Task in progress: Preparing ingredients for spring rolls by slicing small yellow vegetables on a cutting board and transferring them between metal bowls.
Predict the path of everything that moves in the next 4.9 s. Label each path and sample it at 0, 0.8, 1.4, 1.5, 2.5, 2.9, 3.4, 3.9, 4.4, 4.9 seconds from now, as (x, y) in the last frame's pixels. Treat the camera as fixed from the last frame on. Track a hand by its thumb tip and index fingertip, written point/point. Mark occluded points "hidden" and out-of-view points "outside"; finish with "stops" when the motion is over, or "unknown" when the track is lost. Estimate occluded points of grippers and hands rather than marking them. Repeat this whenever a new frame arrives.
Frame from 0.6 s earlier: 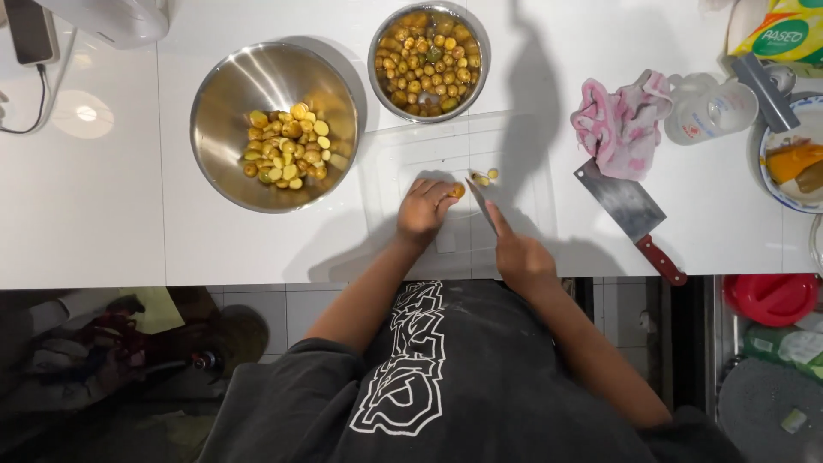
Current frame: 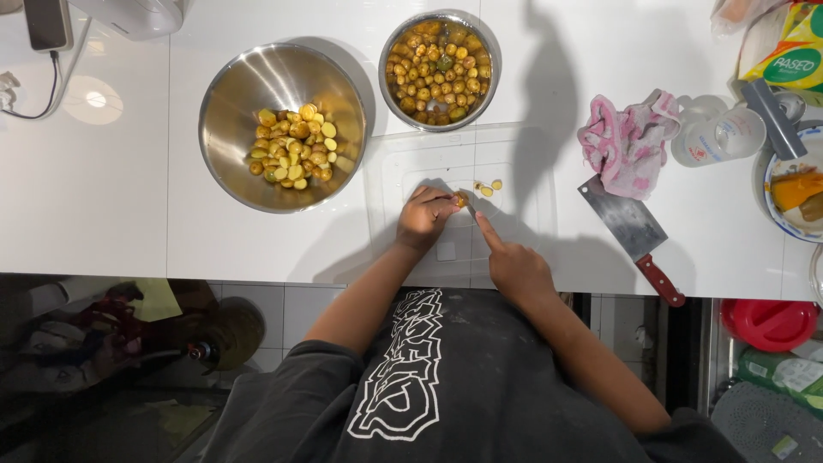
small kitchen knife: (476, 217) (490, 216) (564, 226) (573, 224) (616, 270) (608, 267) (599, 260) (605, 261) (600, 258) (597, 262)
left hand: (460, 202)/(456, 207) (469, 214)/(463, 180) (303, 147)/(306, 127) (298, 153)/(305, 122) (463, 107)/(473, 75) (454, 105)/(465, 78) (432, 86)/(452, 86) (453, 107)/(465, 96) (464, 100)/(467, 85) (459, 96)/(474, 79)
right hand: (502, 254)/(481, 214) (508, 250)/(495, 207) (566, 261)/(575, 214) (573, 260)/(586, 214) (607, 304)/(633, 261) (601, 300)/(627, 257) (593, 292)/(618, 249) (598, 296)/(623, 253) (594, 292)/(620, 250) (591, 296)/(613, 253)

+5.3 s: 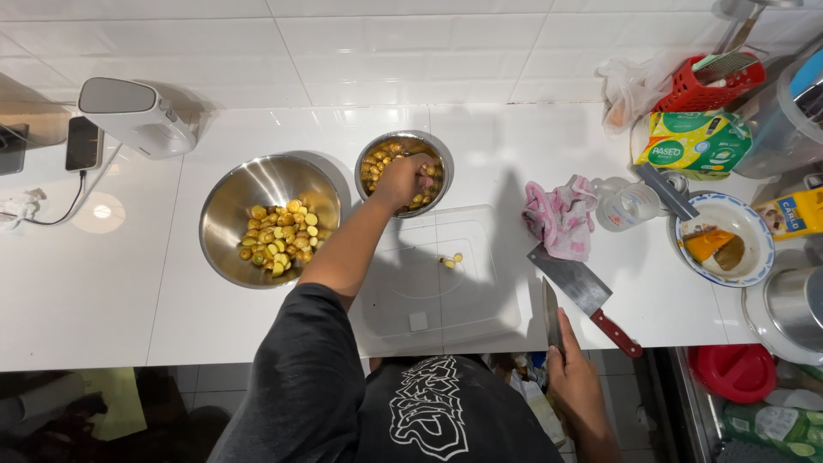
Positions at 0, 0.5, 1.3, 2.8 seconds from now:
small kitchen knife: (552, 316) (489, 294) (441, 286) (436, 280)
small yellow baby potato: (426, 170) (424, 267) stops
left hand: (419, 183)/(435, 171) (428, 277)/(427, 265) (420, 275)/(424, 266) (408, 277)/(414, 276)
right hand: (554, 350)/(562, 308) (503, 323)/(497, 284) (462, 314)/(444, 281) (458, 312)/(436, 277)

